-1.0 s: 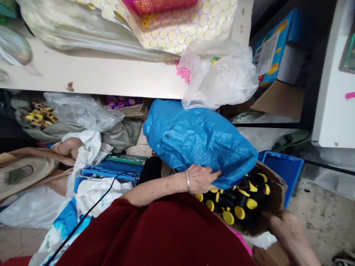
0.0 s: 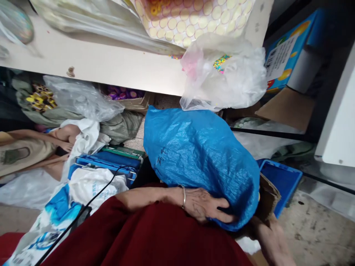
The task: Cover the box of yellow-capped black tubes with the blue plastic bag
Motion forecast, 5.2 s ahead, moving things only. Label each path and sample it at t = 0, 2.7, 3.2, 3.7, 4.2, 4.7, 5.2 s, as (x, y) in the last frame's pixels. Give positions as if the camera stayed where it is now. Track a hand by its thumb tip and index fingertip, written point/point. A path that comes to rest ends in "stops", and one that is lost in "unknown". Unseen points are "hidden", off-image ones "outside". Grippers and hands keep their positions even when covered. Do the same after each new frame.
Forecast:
blue plastic bag: (202, 159) (197, 144) (202, 149) (202, 144) (185, 132) (168, 133) (156, 130)
brown cardboard box: hidden (227, 189) (235, 198) (233, 195) (201, 172) (193, 170) (183, 159)
left hand: (212, 221)/(232, 221) (160, 173)/(161, 170) (172, 190)/(173, 183) (172, 186)/(175, 181) (165, 163)/(165, 166) (154, 167)/(155, 170) (143, 155)/(146, 160)

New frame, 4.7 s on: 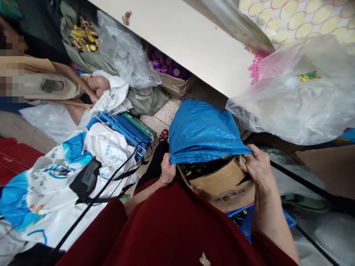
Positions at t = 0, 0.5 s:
blue plastic bag: (205, 133) (191, 123)
brown cardboard box: (217, 183) (210, 166)
left hand: (174, 158)/(174, 161) (166, 141)/(166, 146)
right hand: (243, 152)/(243, 155) (220, 129)/(224, 136)

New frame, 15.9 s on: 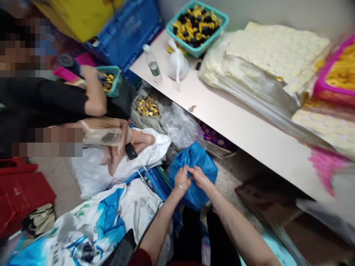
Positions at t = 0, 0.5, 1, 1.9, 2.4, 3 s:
brown cardboard box: (266, 199) (266, 199) (266, 199) (270, 196) (257, 187) (257, 187)
light blue plastic stool: (273, 251) (280, 260) (285, 265) outside outside outside
left hand: (189, 178)/(186, 165) (178, 163)/(174, 153) (208, 177)/(207, 170) (208, 188)/(205, 179) (208, 188)/(204, 178) (207, 188)/(202, 182)

